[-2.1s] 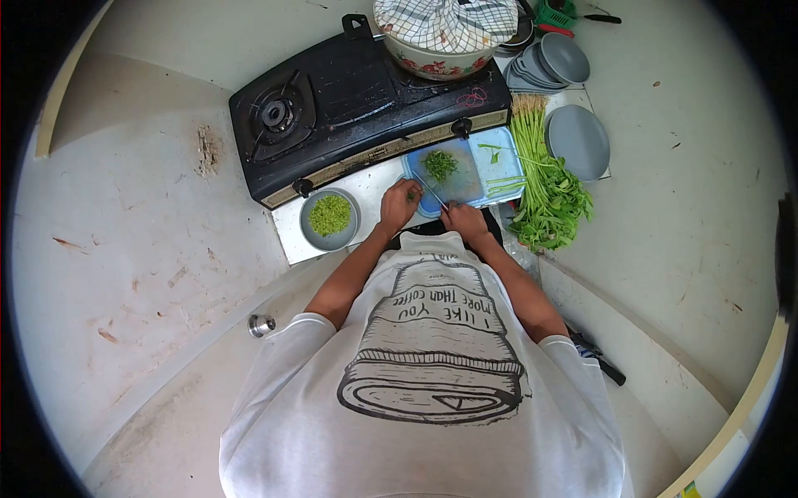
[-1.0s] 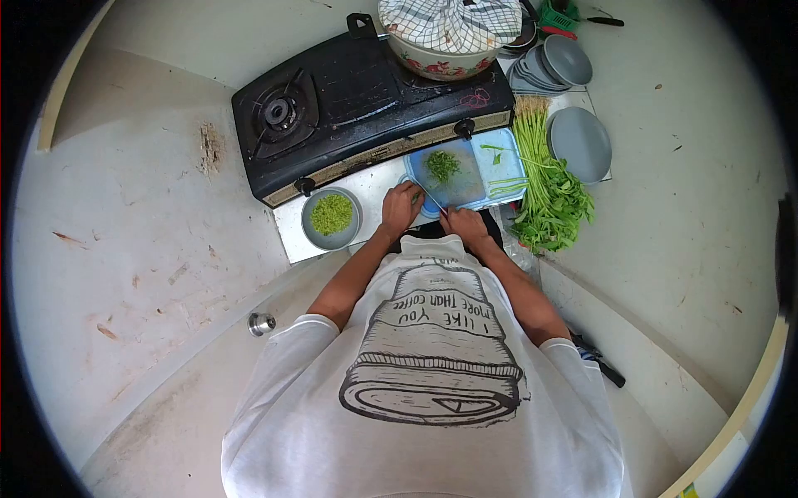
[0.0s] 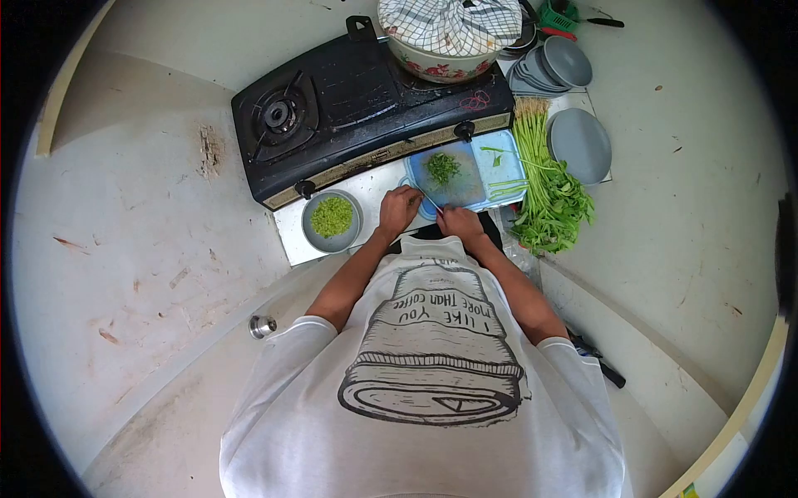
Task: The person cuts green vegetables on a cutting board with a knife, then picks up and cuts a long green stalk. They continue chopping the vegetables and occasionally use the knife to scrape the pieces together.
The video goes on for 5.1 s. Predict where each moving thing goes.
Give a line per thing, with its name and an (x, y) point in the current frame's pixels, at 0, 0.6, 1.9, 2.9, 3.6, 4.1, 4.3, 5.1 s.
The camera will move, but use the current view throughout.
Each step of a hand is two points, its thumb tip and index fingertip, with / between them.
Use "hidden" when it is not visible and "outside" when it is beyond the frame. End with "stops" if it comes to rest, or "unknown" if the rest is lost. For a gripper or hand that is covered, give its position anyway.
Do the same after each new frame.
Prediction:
small kitchen knife: (429, 199) (431, 202) (436, 200) (442, 199) stops

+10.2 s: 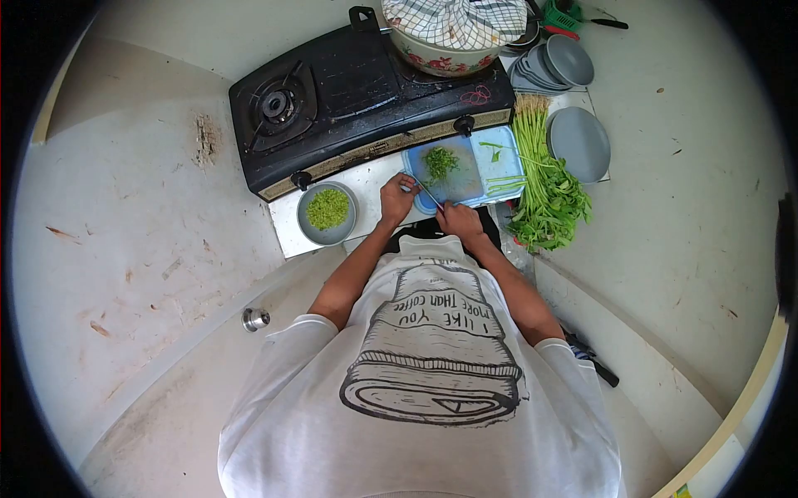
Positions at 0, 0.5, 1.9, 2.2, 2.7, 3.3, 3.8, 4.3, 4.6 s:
small kitchen knife: (430, 195) (431, 196) (434, 194) (430, 198) (442, 182) (436, 195) (453, 189) (456, 185) (464, 190)
left hand: (420, 187)/(413, 184) (420, 188)/(413, 184) (419, 189)/(413, 188) (418, 189)/(413, 187) (411, 190)/(411, 188) (399, 182)/(400, 178) (432, 193)/(444, 174) (429, 183)/(441, 160) (427, 176)/(434, 154)
right hand: (437, 211)/(448, 211) (438, 213)/(449, 213) (440, 212)/(450, 211) (438, 215)/(448, 214) (447, 200)/(458, 202) (444, 211)/(458, 211) (455, 200)/(467, 199) (462, 204)/(473, 204) (468, 208)/(480, 214)

